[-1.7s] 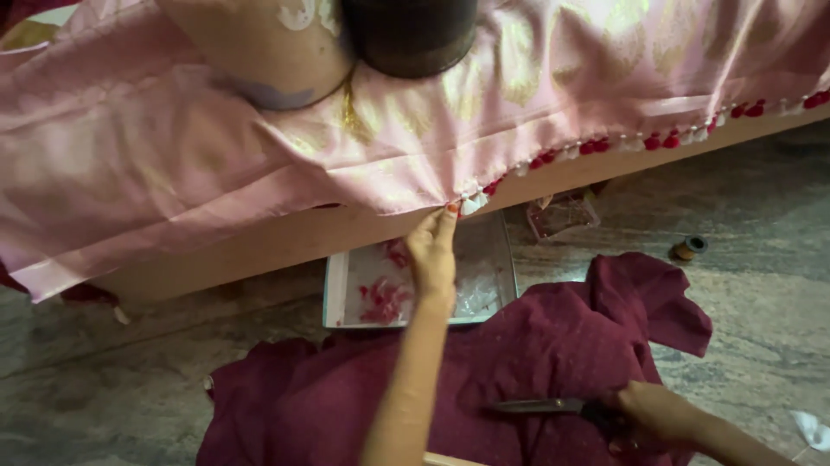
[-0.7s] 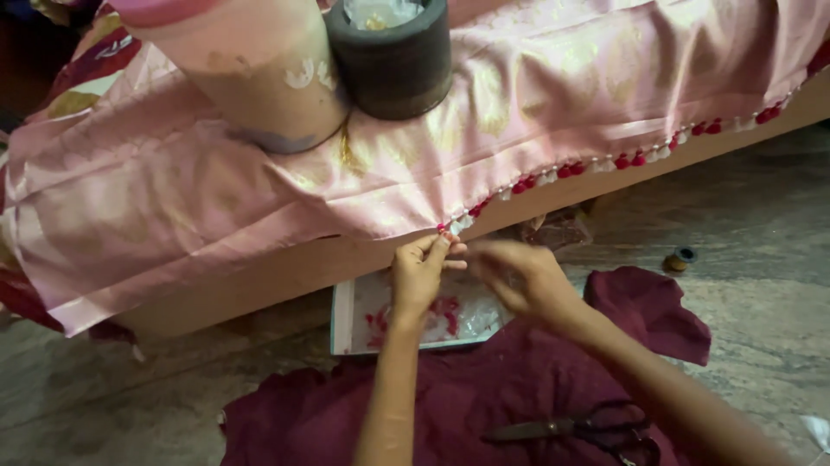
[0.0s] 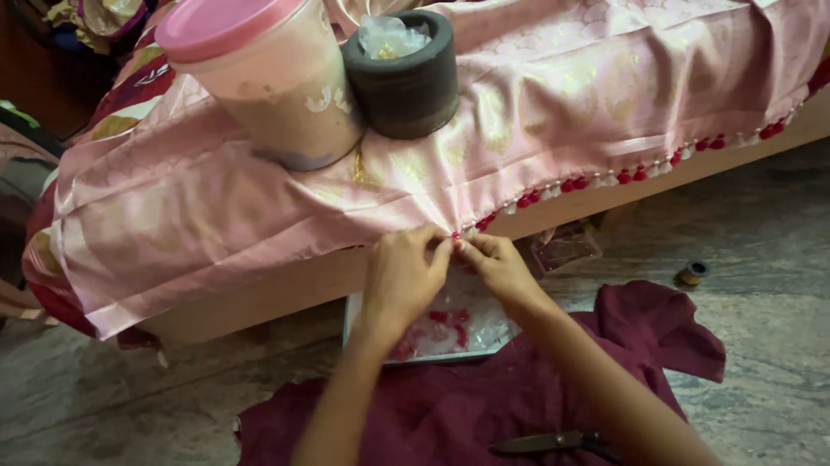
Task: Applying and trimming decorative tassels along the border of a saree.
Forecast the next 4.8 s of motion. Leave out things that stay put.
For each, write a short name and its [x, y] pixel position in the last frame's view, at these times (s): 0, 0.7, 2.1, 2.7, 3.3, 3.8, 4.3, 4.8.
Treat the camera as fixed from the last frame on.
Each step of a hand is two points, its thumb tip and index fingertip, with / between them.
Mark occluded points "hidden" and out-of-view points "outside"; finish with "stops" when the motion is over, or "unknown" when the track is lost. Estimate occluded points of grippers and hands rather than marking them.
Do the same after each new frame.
large black-handled scissors: [573, 440] [573, 440] [589, 461] [604, 332] [580, 283] [580, 282] [580, 282] [589, 282]
pink satin saree with tassel border: [418, 181] [423, 171] [429, 172] [440, 167] stops
left hand: [449, 244]/[447, 241] [460, 242]/[457, 238] [468, 220]/[479, 217] [469, 214]/[481, 215] [466, 208]/[482, 209] [464, 207]/[479, 210] [469, 209]/[483, 210] [469, 213]/[480, 215]
right hand: [458, 243]/[446, 251] [481, 247]/[480, 237] [635, 462]/[618, 445] [604, 396]/[619, 378] [578, 350]/[621, 345] [581, 346]/[623, 347] [581, 348]/[619, 343] [588, 356]/[628, 345]

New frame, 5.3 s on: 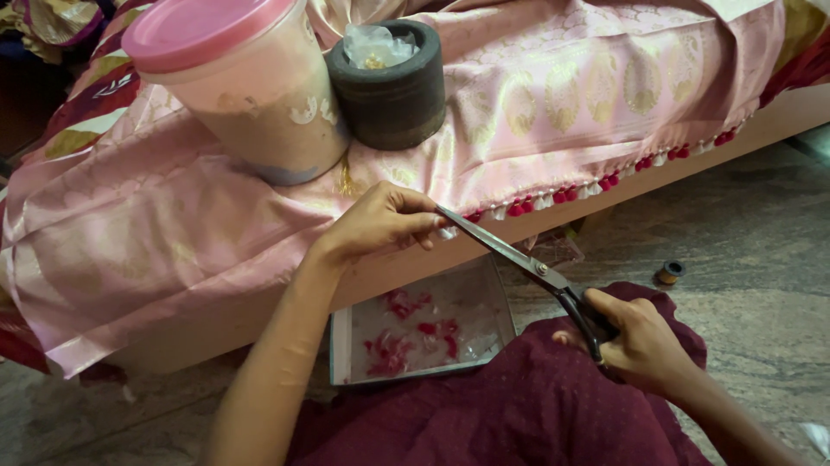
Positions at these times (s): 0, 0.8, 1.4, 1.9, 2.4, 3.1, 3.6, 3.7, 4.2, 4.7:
large black-handled scissors: [550, 277] [557, 275] [543, 269] [556, 271] [551, 266] [551, 267] [548, 265] [552, 263] [551, 266] [565, 264]
right hand: [560, 339]/[599, 333] [564, 346]/[594, 334] [553, 330]/[590, 325] [570, 343]/[602, 331] [568, 326]/[593, 323] [563, 335]/[595, 325] [559, 323]/[591, 317] [568, 323]/[594, 322] [567, 334]/[595, 325] [573, 324]/[593, 320]

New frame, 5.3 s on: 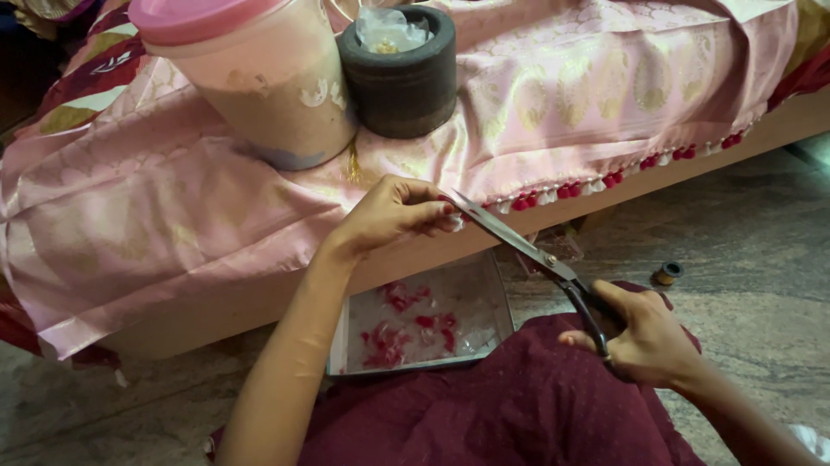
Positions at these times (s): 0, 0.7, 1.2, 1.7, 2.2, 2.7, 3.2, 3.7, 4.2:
right hand: [561, 340]/[598, 329] [557, 329]/[595, 329] [555, 340]/[591, 331] [555, 331]/[590, 328] [557, 330]/[591, 328] [558, 327]/[590, 328] [564, 326]/[587, 327] [565, 335]/[598, 326] [573, 322]/[604, 320]

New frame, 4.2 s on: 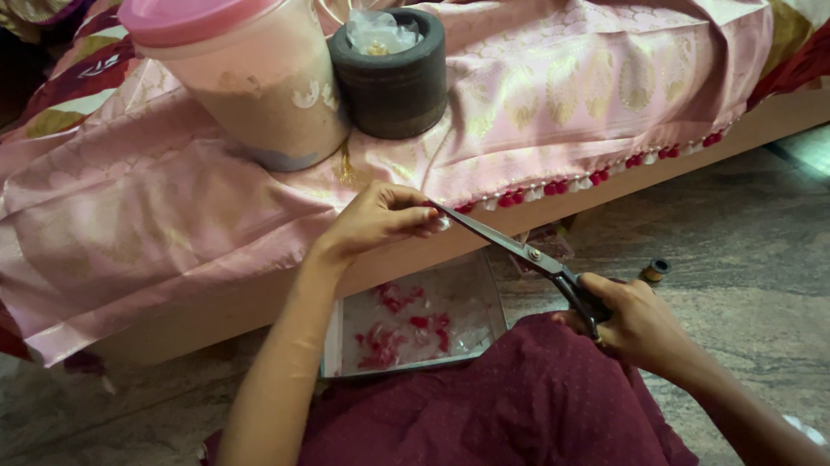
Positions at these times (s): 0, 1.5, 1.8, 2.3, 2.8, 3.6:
large black-handled scissors: [546, 263] [580, 393] [576, 416] [542, 428] stops
pink satin saree with tassel border: [407, 164] [400, 187] [390, 186] [384, 197] stops
left hand: [431, 213]/[441, 213] [434, 274]/[434, 257] [450, 279]/[451, 273] [419, 259]/[421, 261] [388, 246]/[409, 243] [419, 245]/[420, 239]
right hand: [562, 319]/[592, 316] [615, 432]/[625, 414] outside/[601, 420] [553, 438]/[559, 424] [576, 173]/[559, 184] [536, 207]/[521, 208]

